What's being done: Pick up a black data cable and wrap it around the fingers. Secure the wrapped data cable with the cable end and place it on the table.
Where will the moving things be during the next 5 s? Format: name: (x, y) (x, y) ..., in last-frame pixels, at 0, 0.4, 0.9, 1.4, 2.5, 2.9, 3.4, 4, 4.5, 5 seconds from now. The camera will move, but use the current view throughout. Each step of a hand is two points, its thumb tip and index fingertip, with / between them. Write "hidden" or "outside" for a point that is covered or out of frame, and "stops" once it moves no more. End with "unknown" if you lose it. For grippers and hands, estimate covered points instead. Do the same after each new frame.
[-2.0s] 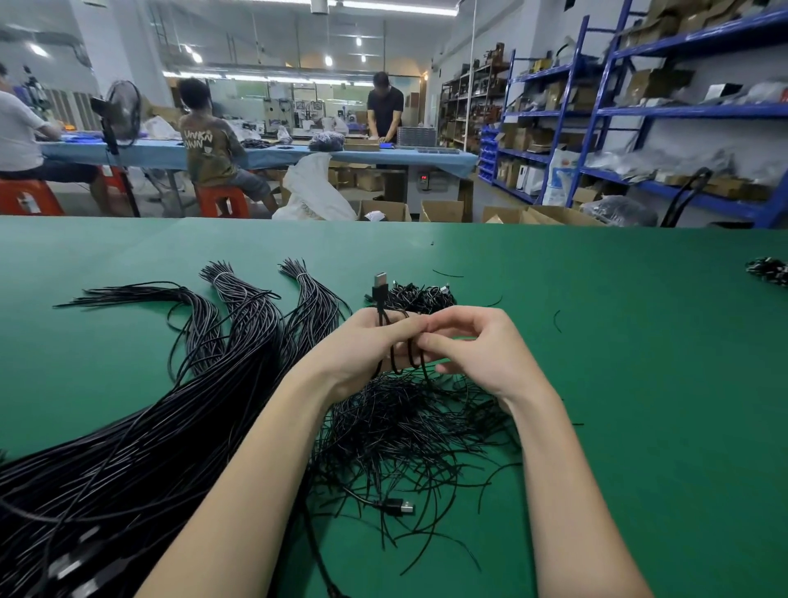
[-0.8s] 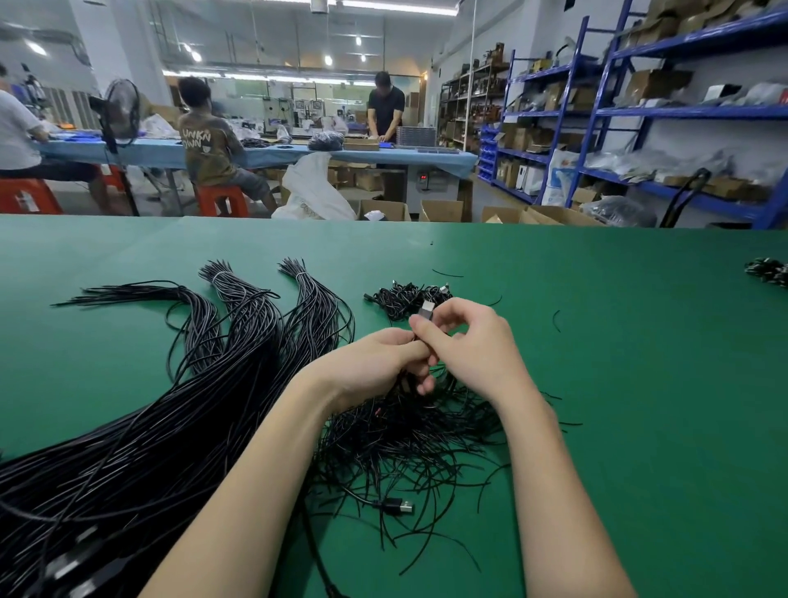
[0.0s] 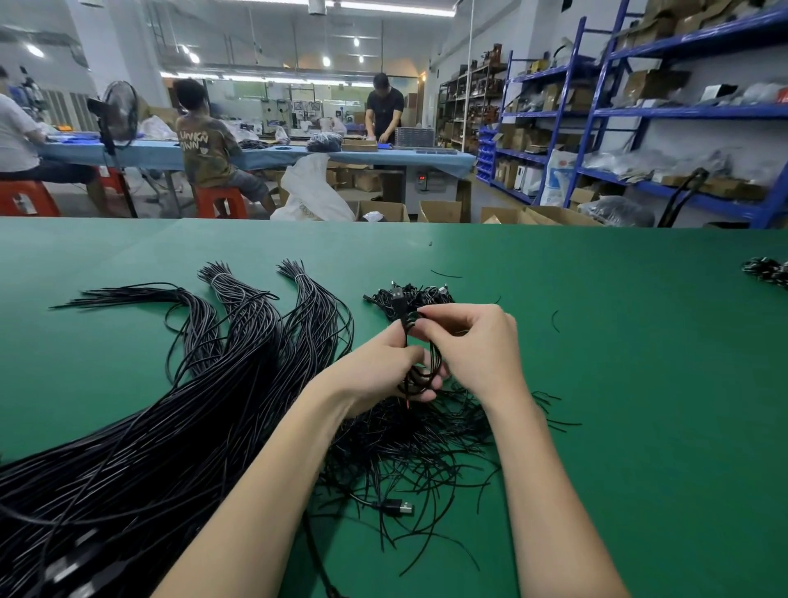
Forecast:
black USB data cable: (416, 351) (406, 351) (389, 344) (383, 315) (435, 323) (444, 322) (443, 327) (446, 315) (441, 339) (394, 344)
left hand: (424, 355)/(441, 337) (431, 339)/(436, 347) (395, 319)/(395, 324) (401, 319)/(402, 328) (431, 334)/(442, 327) (439, 335)/(443, 337) (442, 333)/(440, 360) (435, 328)/(447, 338) (438, 337)/(428, 341) (407, 327)/(402, 327)
right hand: (418, 320)/(416, 311) (422, 317)/(414, 313) (388, 380)/(390, 402) (399, 404)/(407, 419) (415, 311)/(429, 361) (433, 314)/(436, 359) (451, 297)/(435, 332) (418, 311)/(435, 354) (436, 313)/(424, 329) (408, 410)/(417, 401)

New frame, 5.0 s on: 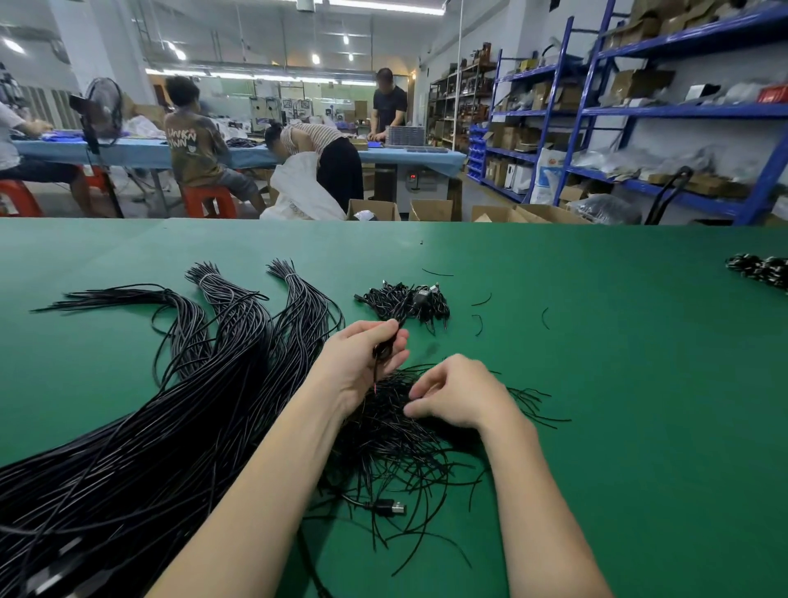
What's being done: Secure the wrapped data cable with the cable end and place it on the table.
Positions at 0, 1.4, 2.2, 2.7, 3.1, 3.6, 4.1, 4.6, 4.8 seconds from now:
black USB data cable: (387, 344) (424, 331) (415, 331) (430, 349) (429, 412) (409, 348) (386, 343) (393, 345) (394, 330)
black twist tie: hidden (419, 338) (413, 342) (425, 357) (425, 394) (407, 340) (395, 329) (407, 323) (402, 325)
left hand: (400, 327)/(395, 327) (421, 344)/(418, 342) (407, 324)/(412, 327) (422, 339)/(429, 344) (421, 396)/(431, 399) (405, 343)/(404, 346) (395, 347)/(396, 341) (406, 325)/(414, 335) (398, 319)/(403, 327)
right hand: (401, 409)/(410, 400) (419, 340)/(428, 344) (414, 349)/(416, 332) (426, 370)/(418, 364) (425, 405)/(427, 402) (409, 336)/(410, 344) (403, 336)/(400, 339) (416, 326)/(411, 326) (410, 328)/(409, 328)

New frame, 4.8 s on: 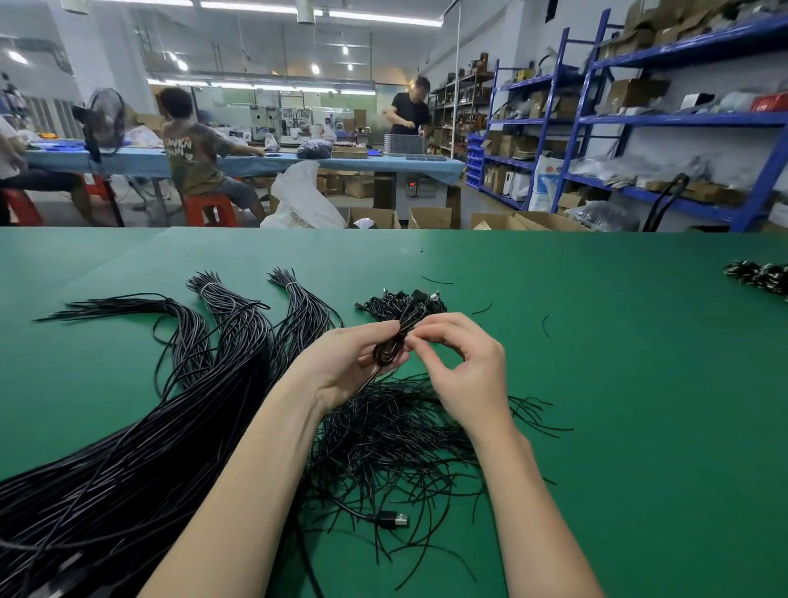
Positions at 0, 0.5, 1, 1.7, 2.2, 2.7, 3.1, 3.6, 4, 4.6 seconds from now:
black USB data cable: (396, 340) (399, 338) (398, 349) (409, 345) (403, 340) (406, 339) (439, 316) (416, 338) (414, 328) (421, 336)
black twist tie: (405, 335) (406, 336) (409, 345) (411, 348) (408, 335) (411, 334) (434, 328) (420, 330) (417, 336) (426, 330)
left hand: (401, 329)/(406, 337) (407, 332)/(409, 337) (413, 337)/(416, 341) (409, 358)/(417, 348) (410, 336)/(412, 342) (414, 337)/(417, 337) (425, 334)/(426, 322) (396, 315)/(407, 335) (409, 336)/(415, 323) (426, 330)/(410, 320)
right hand: (413, 338)/(412, 338) (414, 342)/(410, 336) (411, 346)/(412, 339) (412, 350)/(414, 352) (411, 335)/(408, 333) (415, 332)/(415, 336) (432, 338)/(424, 331) (426, 325)/(427, 326) (418, 332)/(419, 334) (425, 327)/(426, 328)

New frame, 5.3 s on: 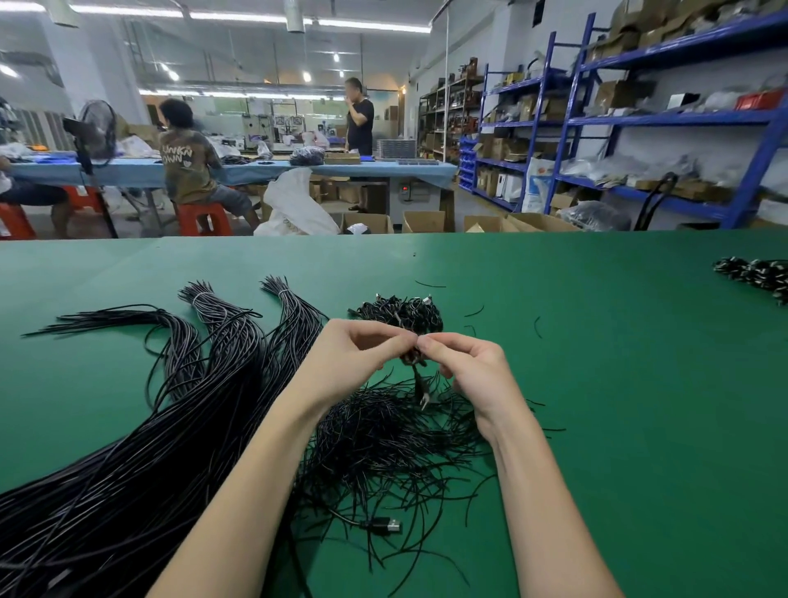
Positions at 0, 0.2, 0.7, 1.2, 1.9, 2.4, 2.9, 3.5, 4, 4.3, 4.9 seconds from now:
black USB data cable: (415, 355) (407, 350) (414, 351) (408, 348) (406, 345) (404, 355) (423, 353) (431, 360) (421, 347) (410, 346) (410, 344)
black twist tie: (416, 342) (412, 352) (423, 345) (417, 358) (421, 356) (414, 351) (429, 357) (436, 356) (424, 352) (418, 344) (417, 350)
left hand: (414, 334)/(415, 337) (409, 355)/(389, 329) (399, 339)/(425, 341) (414, 365)/(400, 322) (405, 350)/(416, 345) (414, 331)/(422, 362) (425, 360)/(436, 339) (406, 360)/(439, 354) (422, 365)/(421, 337) (412, 348)/(411, 343) (413, 348)/(408, 337)
right hand: (415, 338)/(417, 342) (411, 338)/(413, 337) (423, 350)/(421, 349) (414, 357)/(415, 353) (426, 360)/(420, 351) (419, 353)/(418, 353) (421, 359)/(418, 366) (433, 344)/(431, 361) (430, 347)/(420, 354) (424, 336)/(423, 349) (415, 354)/(416, 365)

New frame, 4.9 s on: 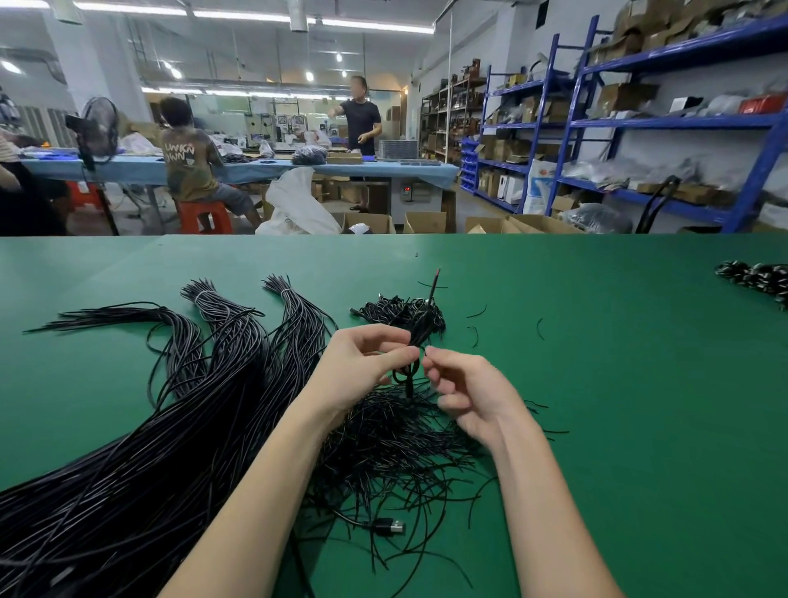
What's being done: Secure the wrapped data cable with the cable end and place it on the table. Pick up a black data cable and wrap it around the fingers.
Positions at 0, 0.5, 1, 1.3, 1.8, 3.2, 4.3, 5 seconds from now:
black USB data cable: (415, 345) (413, 351) (429, 351) (440, 352) (452, 297) (449, 327) stops
left hand: (417, 349)/(412, 339) (414, 357)/(408, 353) (386, 325)/(393, 331) (391, 373)/(391, 375) (392, 378)/(388, 384) (368, 364)/(362, 367) (332, 376)/(327, 387) (359, 346)/(364, 351)
right hand: (420, 355)/(421, 366) (435, 348)/(437, 314) (431, 340)/(427, 353) (443, 348)/(437, 352) (453, 300)/(455, 298) (404, 379)/(396, 378) (389, 383)/(382, 384) (366, 361)/(368, 346)

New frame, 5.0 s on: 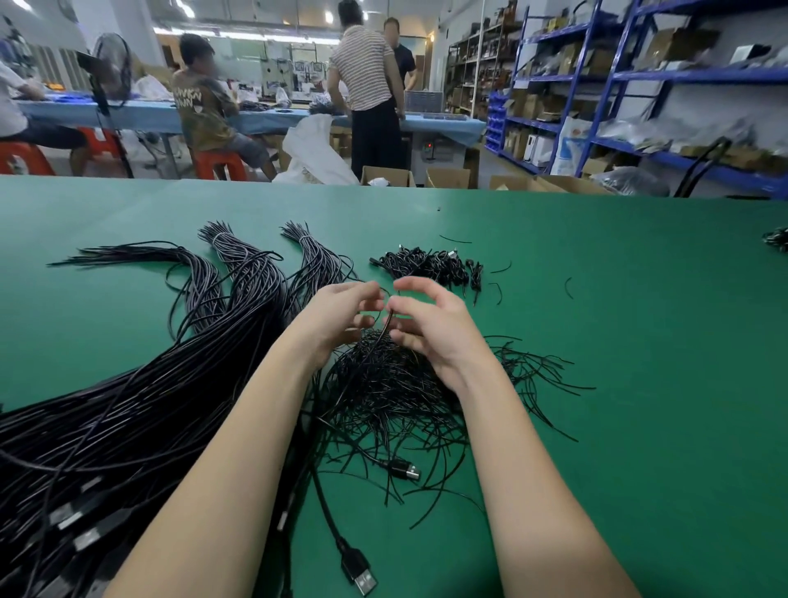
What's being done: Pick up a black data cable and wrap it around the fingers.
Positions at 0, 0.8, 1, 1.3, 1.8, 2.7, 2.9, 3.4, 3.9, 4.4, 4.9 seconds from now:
black USB data cable: (385, 321) (430, 302) (416, 276) (385, 300) (369, 296) (361, 279) (366, 266) (378, 308) (379, 261) (378, 286) (385, 302)
left hand: (379, 291)/(384, 296) (418, 294)/(429, 294) (405, 263)/(383, 285) (373, 227)/(420, 258) (358, 205)/(440, 237) (394, 257)/(424, 307) (370, 236)/(411, 255) (401, 236)/(452, 255) (387, 233)/(417, 250) (405, 220)/(437, 207) (422, 282)/(428, 302)
right hand: (386, 305)/(389, 290) (424, 313)/(422, 306) (428, 285)/(416, 298) (395, 303)/(376, 325) (388, 321)/(388, 350) (394, 258)/(431, 269) (392, 254)/(396, 276) (400, 338)/(431, 346) (404, 251)/(395, 278) (391, 332)/(418, 352) (412, 269)/(407, 287)

